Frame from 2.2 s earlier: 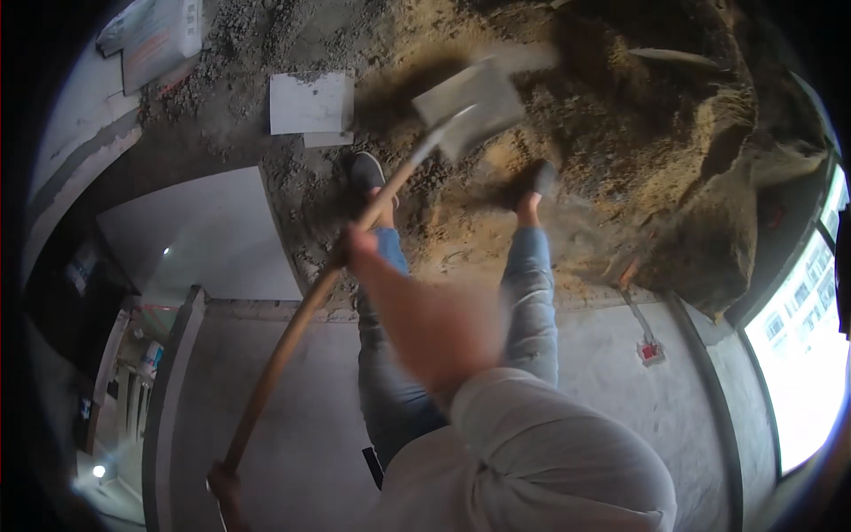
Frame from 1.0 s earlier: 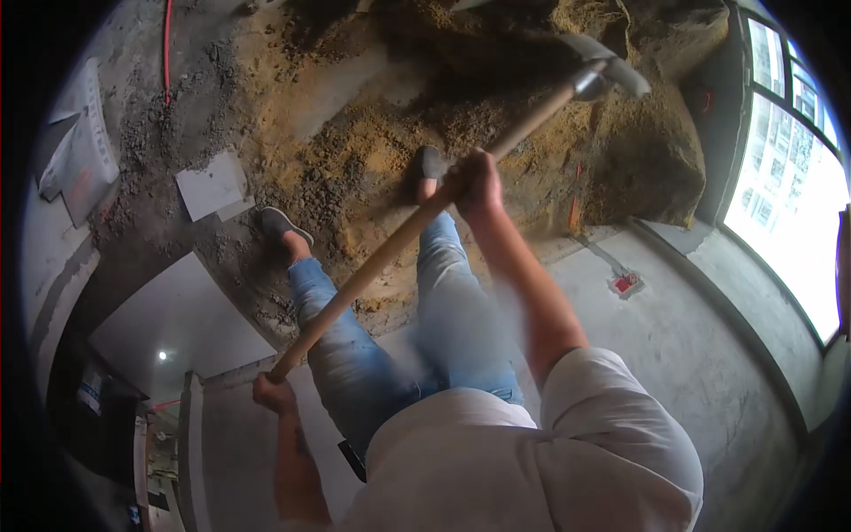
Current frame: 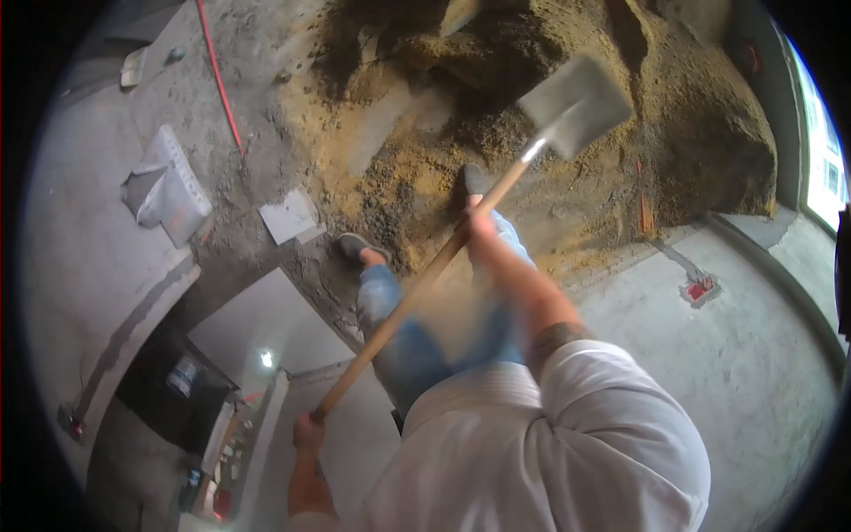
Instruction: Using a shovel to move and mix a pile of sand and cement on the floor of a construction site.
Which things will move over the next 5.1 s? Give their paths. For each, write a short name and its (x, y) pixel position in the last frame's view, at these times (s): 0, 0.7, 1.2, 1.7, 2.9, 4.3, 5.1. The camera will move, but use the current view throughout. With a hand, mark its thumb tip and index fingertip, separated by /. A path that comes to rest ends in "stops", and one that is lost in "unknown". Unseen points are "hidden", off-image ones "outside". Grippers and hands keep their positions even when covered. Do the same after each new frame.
wooden-handled metal shovel: (459, 239) (519, 238) (417, 275) (462, 240) (636, 173) (614, 177) (653, 192)
left hand: (318, 423)/(313, 424) (393, 367)/(385, 365) (334, 505)/(330, 505) (393, 464)/(392, 469) (477, 268)/(473, 260) (485, 337)/(481, 329) (477, 284)/(474, 275)
right hand: (461, 208)/(459, 215) (582, 148)/(580, 154) (401, 284)/(401, 289) (463, 218)/(462, 222) (669, 149)/(666, 152) (623, 155)/(620, 158) (686, 163)/(683, 166)

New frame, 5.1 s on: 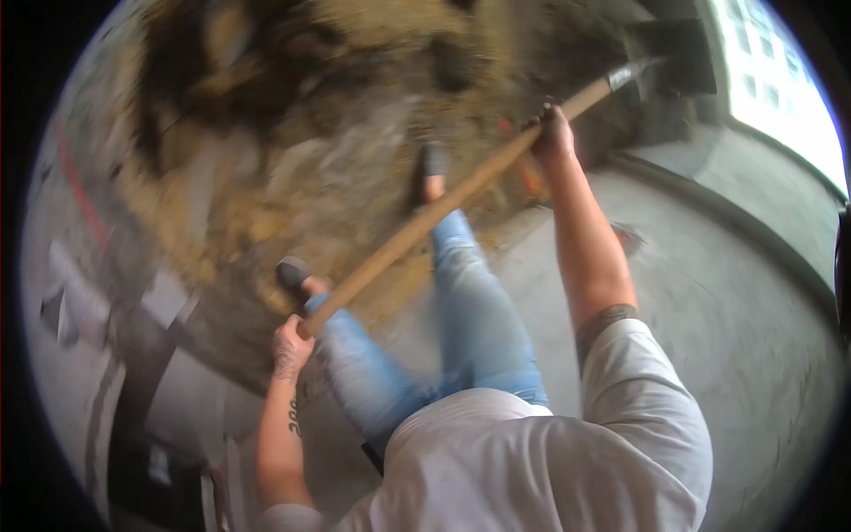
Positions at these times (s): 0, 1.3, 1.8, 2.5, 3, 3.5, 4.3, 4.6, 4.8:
wooden-handled metal shovel: (499, 162) (315, 255) (512, 88) (384, 174) (252, 319) (292, 228) (593, 94) (453, 61) (341, 134)
left hand: (310, 338)/(303, 329) (349, 531)/(348, 531) (334, 276)/(325, 255) (246, 378)/(241, 376) outside (279, 503)/(279, 506) (376, 213)/(369, 207) (278, 268)/(271, 262) (233, 379)/(226, 376)
right hand: (551, 106)/(546, 111) (307, 217)/(308, 224) (557, 41)/(554, 44) (406, 134)/(403, 142) (246, 320)/(248, 327) (274, 234)/(275, 240) (642, 61)/(637, 64) (512, 6)/(505, 13) (359, 73)/(356, 85)

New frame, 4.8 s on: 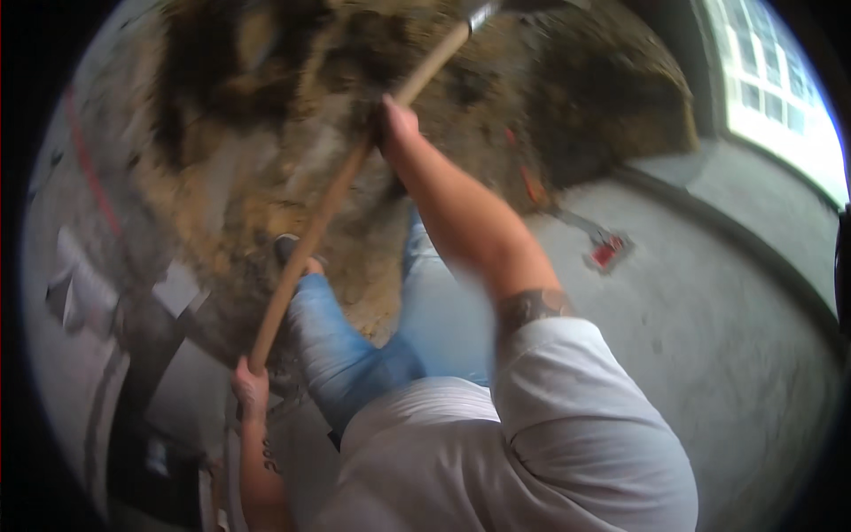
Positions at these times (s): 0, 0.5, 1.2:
wooden-handled metal shovel: (363, 149) (201, 222) hidden
left hand: (257, 370)/(250, 367) (201, 501)/(192, 504) unknown
right hand: (379, 96)/(376, 106) (212, 196)/(227, 199) unknown

